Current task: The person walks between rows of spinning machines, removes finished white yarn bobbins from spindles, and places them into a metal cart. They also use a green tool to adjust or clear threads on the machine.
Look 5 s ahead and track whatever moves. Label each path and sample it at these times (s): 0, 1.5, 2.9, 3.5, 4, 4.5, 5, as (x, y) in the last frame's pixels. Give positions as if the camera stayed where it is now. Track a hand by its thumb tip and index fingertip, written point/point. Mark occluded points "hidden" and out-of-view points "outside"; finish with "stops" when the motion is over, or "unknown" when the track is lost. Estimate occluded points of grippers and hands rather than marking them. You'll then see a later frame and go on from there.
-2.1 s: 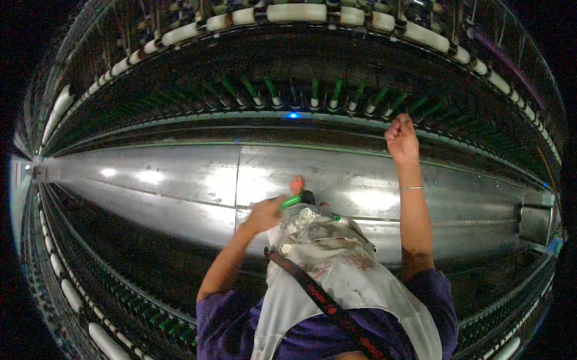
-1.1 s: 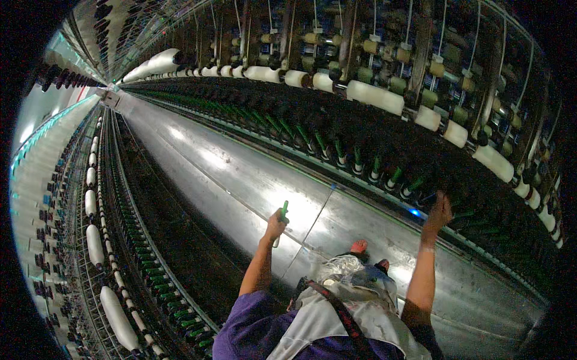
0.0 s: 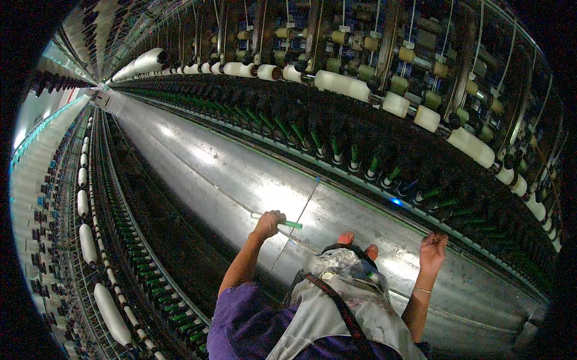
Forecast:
green spinning bobbin with white yarn band: (278, 220) (268, 185) (320, 186) (412, 192) (404, 192) stops
left hand: (275, 221)/(282, 218) (264, 181)/(263, 179) (315, 186)/(315, 180) (422, 184)/(426, 164) (410, 194)/(408, 171) (339, 231)/(346, 221) (366, 220)/(372, 212)
right hand: (440, 240)/(439, 240) (388, 215)/(396, 207) (411, 226)/(414, 219) (442, 226)/(437, 232) (439, 158)/(433, 159) (438, 196)/(437, 194) (404, 187)/(406, 187)

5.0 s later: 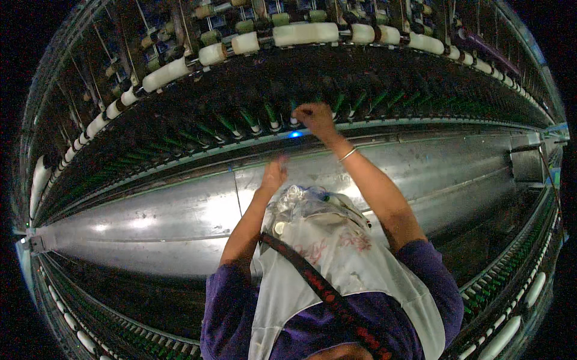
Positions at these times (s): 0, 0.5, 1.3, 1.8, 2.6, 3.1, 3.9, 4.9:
white segmented clearer roller: (306, 34) (315, 55) (285, 96) (276, 17) hidden hidden hidden hidden
empty purple tube: (491, 50) (491, 50) (491, 50) (491, 50) (491, 50) (491, 40) (549, 104) (551, 126)
empty purple tube: hidden hidden hidden hidden (546, 104) (546, 104) (546, 104) (550, 132)
left hand: (284, 166)/(285, 155) (329, 67)/(336, 55) (311, 96)/(304, 77) (296, 16)/outside (368, 190)/(380, 191) (474, 47)/(494, 36) unknown
right hand: (290, 113)/(293, 112) (307, 142)/(307, 139) (292, 31)/(296, 25) (352, 193)/(358, 194) (369, 254)/(366, 250) (429, 226)/(427, 225) (493, 158)/(491, 155) (544, 149)/(547, 145)

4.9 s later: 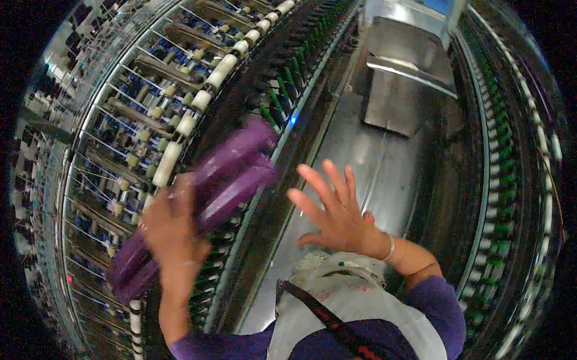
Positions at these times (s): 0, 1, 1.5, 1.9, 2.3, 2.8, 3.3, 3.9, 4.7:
empty purple tube: (185, 193) (423, 65) (409, 75) (398, 61) (398, 61) (398, 61) (398, 61) hidden hidden
empty purple tube: (206, 219) (431, 73) (411, 82) (397, 61) (397, 61) (397, 61) (397, 61) hidden hidden
green spinning bobbin with white yarn band: hidden hidden (287, 62) (287, 62) (287, 62) (287, 62) (276, 109) (304, 104) (316, 110)
left hand: (189, 230)/(181, 181) (356, 165)/(362, 159) (332, 113)/(327, 108) (245, 47)/(241, 42) (176, 52)/(172, 48) (222, 35)/(219, 31) (276, 108)/(264, 113) (300, 109)/(279, 113) (306, 115)/(301, 123)
right hand: (304, 233)/(301, 194) (438, 95)/(434, 88) (431, 83)/(430, 78) (371, 74)/(367, 71) (371, 116)/(365, 112) (373, 119)/(367, 116) (371, 114)/(363, 112) (334, 81)/(328, 77) (315, 78)/(316, 80)

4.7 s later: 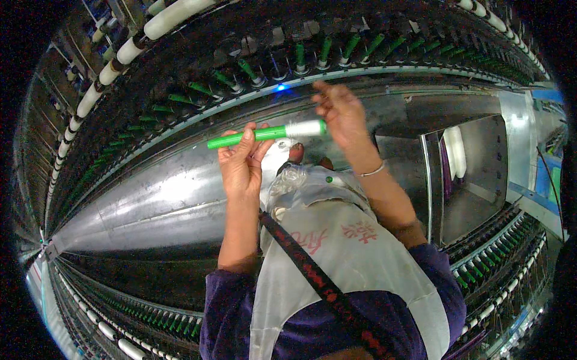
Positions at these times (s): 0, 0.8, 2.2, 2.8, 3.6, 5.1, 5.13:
green spinning bobbin with white yarn band: (267, 134) (264, 179) (236, 111) (262, 127) (148, 186) (274, 63) (274, 63)
left hand: (246, 132)/(237, 130) (274, 177)/(277, 180) (220, 111)/(214, 105) (268, 121)/(266, 115) (153, 188)/(150, 182) (291, 74)/(262, 55) (291, 75)/(262, 56)
right hand: (319, 97)/(317, 98) (480, 91)/(477, 85) (306, 137)/(306, 114) (337, 100)/(335, 102) (283, 91)/(284, 67) outside/(233, 8) outside/(231, 6)

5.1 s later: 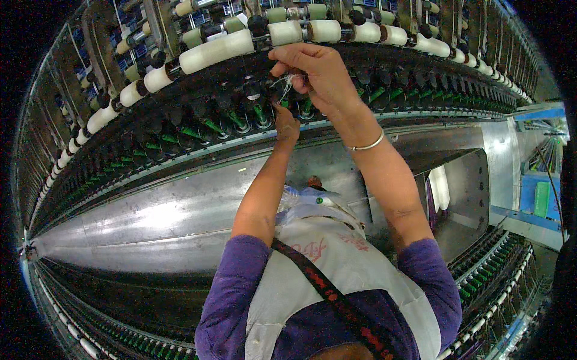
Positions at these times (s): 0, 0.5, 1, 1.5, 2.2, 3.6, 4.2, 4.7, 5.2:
purple tube with white roving remnant: hidden hidden hidden hidden outside outside outside (395, 328) (424, 273)
left hand: (295, 119)/(270, 98) (285, 161)/(287, 141) (314, 93)/(308, 68) (314, 95)/(294, 65) (359, 170)/(361, 166) outside outside (440, 343)/(456, 333) (493, 272)/(500, 268)
right hand: (277, 50)/(268, 57) (280, 118)/(280, 122) unknown

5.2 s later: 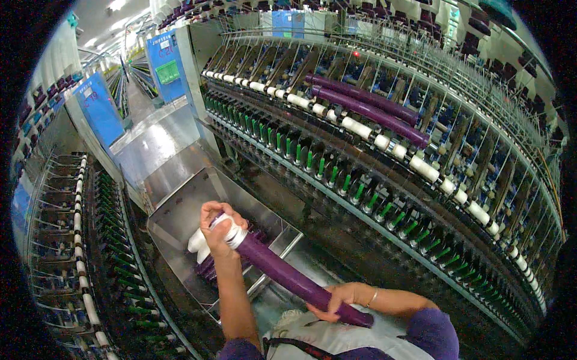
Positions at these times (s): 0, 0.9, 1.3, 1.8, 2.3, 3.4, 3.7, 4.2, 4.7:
purple tube with white roving remnant: (288, 275) (285, 265) (247, 246) (243, 260) hidden hidden hidden hidden hidden
pair of empty purple tubes: (370, 105) (370, 105) (370, 105) (365, 100) (244, 241) (231, 260) stops
full white roving bobbin on purple tube: (197, 239) (197, 239) (197, 239) (197, 239) (197, 239) (202, 227) (197, 218) (202, 202) (224, 170)
left hand: (227, 222)/(217, 206) (204, 281)/(202, 278) (290, 320)/(292, 313) (300, 323)/(301, 318) (268, 284)/(255, 267) (260, 290)/(258, 289) (244, 276)/(243, 274) (193, 239)/(220, 209) (230, 197)/(236, 189)
right hand: (333, 313)/(318, 314) (322, 249)/(314, 240) (273, 210)/(257, 200) (377, 109)/(370, 82) (261, 240)/(237, 235) (225, 224)/(226, 221) (232, 217)/(235, 221) (291, 247)/(271, 259) (273, 223)/(267, 220)

